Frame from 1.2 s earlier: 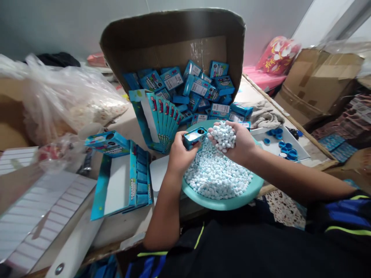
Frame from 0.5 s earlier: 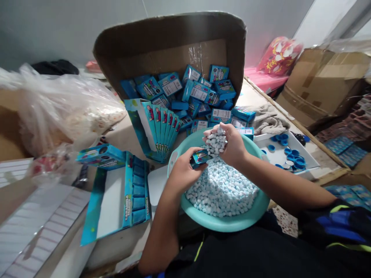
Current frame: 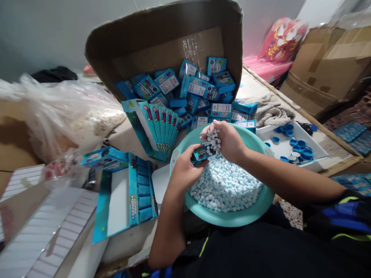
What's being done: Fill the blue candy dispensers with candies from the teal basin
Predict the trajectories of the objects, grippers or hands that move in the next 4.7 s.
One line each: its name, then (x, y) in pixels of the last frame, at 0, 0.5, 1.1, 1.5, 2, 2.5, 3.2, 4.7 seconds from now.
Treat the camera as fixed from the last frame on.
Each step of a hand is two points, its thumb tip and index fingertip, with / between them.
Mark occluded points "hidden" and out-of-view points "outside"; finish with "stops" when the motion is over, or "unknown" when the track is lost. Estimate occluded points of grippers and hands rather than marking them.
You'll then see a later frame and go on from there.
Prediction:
blue candy dispenser: (201, 155) (198, 154) (198, 153) (192, 149) (191, 149) (190, 149) (191, 149) (183, 146)
left hand: (208, 161)/(206, 146) (206, 158)/(202, 143) (206, 157)/(200, 145) (201, 154)/(190, 140) (199, 152)/(191, 139) (200, 153)/(190, 139) (201, 152)/(192, 139) (192, 148)/(178, 138)
right hand: (211, 121)/(212, 134) (204, 131)/(204, 139) (207, 134)/(192, 142) (195, 142)/(194, 134) (201, 137)/(196, 139) (196, 144)/(196, 141) (200, 136)/(194, 133) unknown

